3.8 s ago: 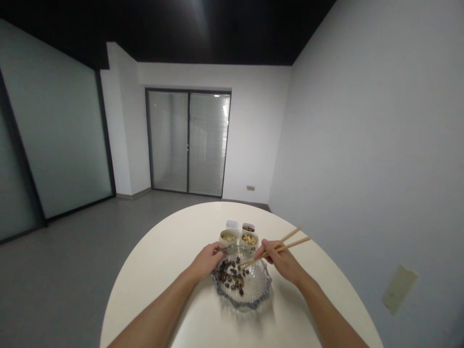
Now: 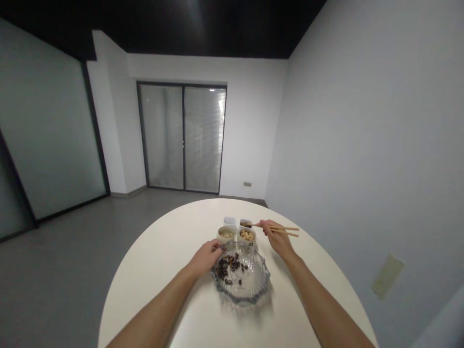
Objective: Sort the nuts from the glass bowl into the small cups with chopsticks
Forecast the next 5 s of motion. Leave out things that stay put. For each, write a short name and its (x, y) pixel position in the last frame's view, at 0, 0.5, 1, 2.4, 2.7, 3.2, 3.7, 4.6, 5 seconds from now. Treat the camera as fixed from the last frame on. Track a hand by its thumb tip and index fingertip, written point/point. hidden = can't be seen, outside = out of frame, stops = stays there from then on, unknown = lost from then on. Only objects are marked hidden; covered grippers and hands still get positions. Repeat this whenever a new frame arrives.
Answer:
pair of wooden chopsticks: (274, 228) (281, 240) (261, 258) (274, 227) (275, 228) (265, 246) (255, 258) (267, 227) (268, 222)
right hand: (262, 221)/(257, 227) (265, 231)/(255, 241) (244, 260)/(243, 267) (263, 218)/(257, 225) (265, 220)/(258, 224) (249, 241)/(245, 253) (237, 258)/(238, 267) (251, 221)/(246, 227) (255, 216)/(252, 222)

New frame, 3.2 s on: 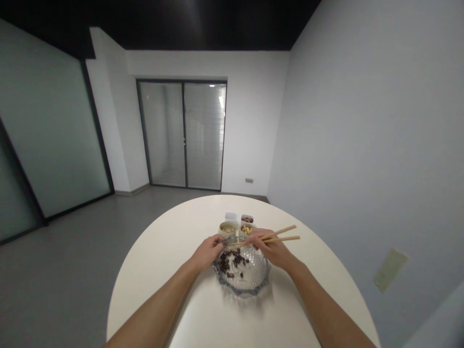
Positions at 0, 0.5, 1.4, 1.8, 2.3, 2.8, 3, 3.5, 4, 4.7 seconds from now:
pair of wooden chopsticks: (265, 240) (256, 252) (268, 221) (269, 216) (283, 224) (272, 242) (271, 244) (268, 247) (267, 247) (277, 237)
right hand: (250, 235)/(246, 247) (238, 252)/(239, 261) (252, 216)/(247, 221) (256, 211)/(253, 217) (264, 215)/(256, 222) (256, 239)/(254, 253) (254, 241)/(253, 253) (253, 247)/(252, 256) (251, 247)/(254, 257) (259, 233)/(254, 242)

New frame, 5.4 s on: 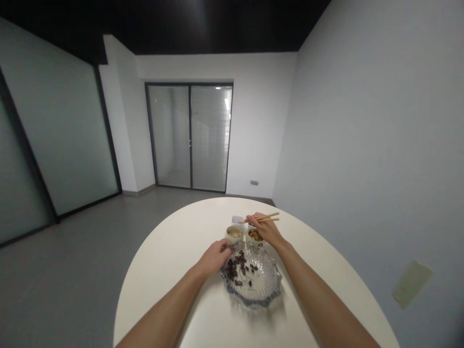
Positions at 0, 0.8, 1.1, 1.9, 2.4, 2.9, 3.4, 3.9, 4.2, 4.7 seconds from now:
pair of wooden chopsticks: (261, 219) (277, 222) (286, 247) (276, 255) (286, 250) (273, 224) (276, 230) (285, 245) stops
right hand: (249, 217)/(245, 222) (264, 214)/(258, 223) (268, 240)/(260, 249) (259, 251)/(255, 260) (266, 244)/(262, 254) (260, 219)/(254, 225) (263, 222)/(255, 228) (272, 240)/(268, 256) (268, 242)/(267, 258) (268, 243)/(269, 259)

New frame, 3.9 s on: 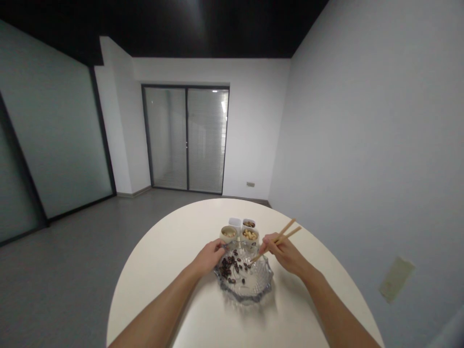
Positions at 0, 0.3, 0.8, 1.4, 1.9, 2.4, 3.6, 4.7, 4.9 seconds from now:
pair of wooden chopsticks: (276, 243) (273, 245) (274, 245) (278, 230) (261, 220) (280, 227) (271, 248) stops
right hand: (263, 237)/(260, 254) (260, 240)/(259, 256) (260, 240)/(261, 257) (262, 222)/(258, 235) (250, 214)/(248, 224) (266, 219)/(255, 229) (258, 246)/(257, 259) stops

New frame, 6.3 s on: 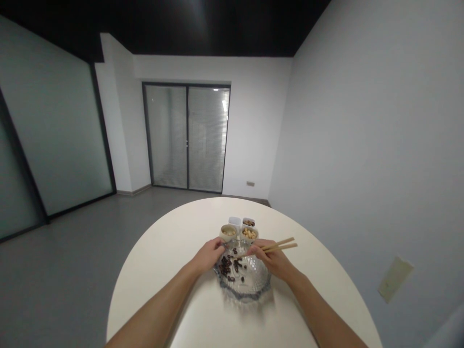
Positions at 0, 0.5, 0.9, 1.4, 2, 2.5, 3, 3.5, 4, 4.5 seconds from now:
pair of wooden chopsticks: (266, 249) (266, 222) (259, 220) (261, 225) (271, 250) (259, 255) (268, 247) (286, 231) (277, 218) (287, 225)
right hand: (250, 246)/(249, 258) (253, 215)/(248, 224) (248, 215)/(244, 223) (251, 219)/(246, 225) (252, 251)/(252, 256) (242, 257)/(242, 259) (250, 249)/(249, 247) (270, 227)/(268, 226) (265, 214)/(265, 214) (272, 220)/(271, 222)

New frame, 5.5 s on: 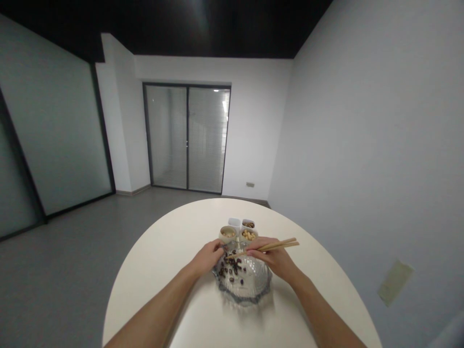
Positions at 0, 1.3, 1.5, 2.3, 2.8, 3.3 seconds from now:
pair of wooden chopsticks: (265, 248) (267, 250) (267, 251) (268, 249) (268, 250) (275, 245)
right hand: (247, 251)/(246, 251) (252, 253)/(252, 253) (252, 254)/(250, 253) (253, 252)/(252, 252) (253, 254)/(250, 251) (257, 247)/(254, 245)

